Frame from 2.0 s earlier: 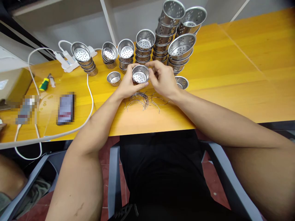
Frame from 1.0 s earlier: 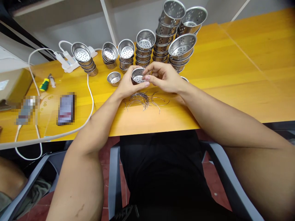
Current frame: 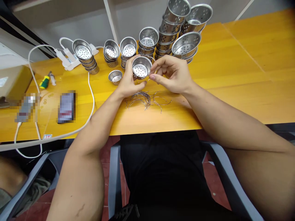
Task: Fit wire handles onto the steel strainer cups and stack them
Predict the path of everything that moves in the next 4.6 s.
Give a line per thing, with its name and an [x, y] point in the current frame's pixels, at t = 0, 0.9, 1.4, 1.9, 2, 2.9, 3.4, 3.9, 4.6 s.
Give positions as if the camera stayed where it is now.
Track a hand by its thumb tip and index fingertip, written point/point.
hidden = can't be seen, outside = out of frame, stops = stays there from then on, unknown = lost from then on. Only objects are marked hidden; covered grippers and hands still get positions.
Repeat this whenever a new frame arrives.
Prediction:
perforated steel strainer cup: [142, 68] [139, 70] [140, 71] [144, 73] [144, 74] [144, 74] [143, 74] [143, 75] [140, 70]
thin curved wire handle: [152, 64] [151, 67] [156, 63] [152, 66] [153, 66] [152, 69] [150, 72] [150, 73] [148, 67]
left hand: [146, 82]/[140, 56] [147, 82]/[139, 58] [148, 84]/[140, 61] [150, 91]/[143, 61] [150, 91]/[144, 62] [153, 89]/[145, 65] [148, 88]/[145, 67] [150, 87]/[145, 67] [146, 82]/[139, 62]
right hand: [149, 80]/[149, 72] [154, 70]/[152, 66] [152, 66]/[152, 58] [146, 67]/[148, 71] [145, 68]/[148, 72] [144, 70]/[146, 72] [144, 78]/[151, 74] [139, 82]/[150, 77] [143, 77]/[146, 70]

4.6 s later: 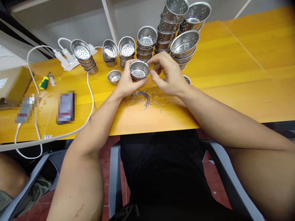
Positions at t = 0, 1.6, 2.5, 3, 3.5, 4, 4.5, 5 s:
perforated steel strainer cup: [139, 70] [184, 78] [154, 64] stops
perforated steel strainer cup: [114, 77] [114, 77] [114, 77] [116, 76] [138, 72] [137, 69] [135, 69] [138, 67]
thin curved wire handle: hidden hidden hidden hidden hidden [143, 91] [157, 67] [158, 73]
left hand: [146, 82]/[138, 61] [143, 76]/[141, 61] [134, 68]/[128, 60] [125, 78]/[115, 69] [146, 85]/[139, 64] [145, 80]/[136, 61] [144, 81]/[135, 60] [145, 82]/[137, 57]
right hand: [143, 76]/[145, 69] [176, 88]/[178, 69] [153, 97]/[152, 96] [151, 93]/[147, 87] [147, 103]/[141, 97] [143, 96]/[142, 98] [155, 66]/[154, 66] [154, 66]/[153, 66]

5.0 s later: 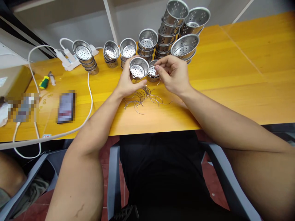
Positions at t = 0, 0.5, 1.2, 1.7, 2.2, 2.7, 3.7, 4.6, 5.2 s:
perforated steel strainer cup: [139, 68] [143, 73] [146, 73] [143, 74] [144, 73] [144, 75] [147, 76] [147, 76] [144, 75]
left hand: [145, 83]/[137, 58] [147, 86]/[143, 63] [150, 84]/[144, 63] [150, 88]/[143, 66] [149, 89]/[144, 67] [151, 90]/[146, 68] [151, 93]/[148, 66] [151, 93]/[148, 68] [149, 88]/[147, 67]
right hand: [154, 67]/[154, 68] [144, 69]/[150, 70] [146, 65]/[152, 68] [144, 69]/[151, 71] [145, 68]/[151, 71] [145, 70]/[152, 72] [144, 71]/[152, 72] [144, 71]/[152, 71] [146, 78]/[154, 73]

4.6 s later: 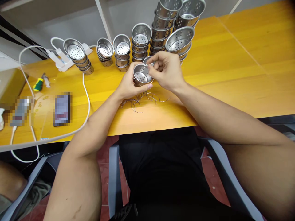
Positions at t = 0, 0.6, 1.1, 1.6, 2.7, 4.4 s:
perforated steel strainer cup: [142, 74] [139, 73] [139, 72] [136, 69] [149, 61] [147, 59]
thin curved wire handle: [151, 74] [146, 71] [146, 72] [144, 71] hidden hidden
left hand: [148, 91]/[144, 66] [145, 86]/[143, 65] [145, 86]/[142, 65] [143, 83]/[138, 59] [144, 88]/[142, 65] [124, 65]/[119, 62]
right hand: [138, 69]/[147, 68] [140, 76]/[149, 70] [137, 78]/[145, 72] [139, 81]/[141, 75] [144, 70]/[147, 71] unknown

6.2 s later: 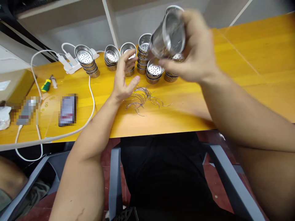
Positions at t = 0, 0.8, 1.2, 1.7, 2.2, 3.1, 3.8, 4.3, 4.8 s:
perforated steel strainer cup: hidden [145, 80] [146, 80] [145, 81] [143, 81] [137, 79] [134, 70] [131, 72] [134, 73]
perforated steel strainer cup: hidden [135, 81] [122, 80] [115, 81] stops
left hand: [141, 75]/[135, 53] [143, 98]/[142, 75] [129, 91]/[123, 73] [117, 90]/[118, 75] [146, 98]/[144, 74] [147, 94]/[141, 72] [144, 82]/[136, 60] [144, 82]/[134, 61] [141, 85]/[134, 62]

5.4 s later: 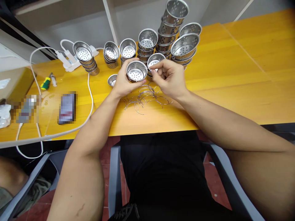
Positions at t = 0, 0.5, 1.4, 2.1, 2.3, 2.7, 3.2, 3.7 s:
perforated steel strainer cup: [136, 71] [137, 68] [144, 75] [141, 74] [142, 74] [143, 74] [140, 71] [142, 70]
left hand: [143, 85]/[136, 60] [145, 84]/[138, 60] [151, 94]/[146, 65] [147, 89]/[146, 68] [150, 89]/[146, 66] [150, 89]/[146, 67] [146, 85]/[142, 62] [145, 84]/[142, 57]
right hand: [147, 72]/[148, 72] [148, 70]/[149, 70] [145, 70]/[150, 70] [148, 74]/[149, 75] [146, 79]/[150, 74] [142, 81]/[152, 76] [144, 77]/[146, 74] [145, 83]/[140, 75]

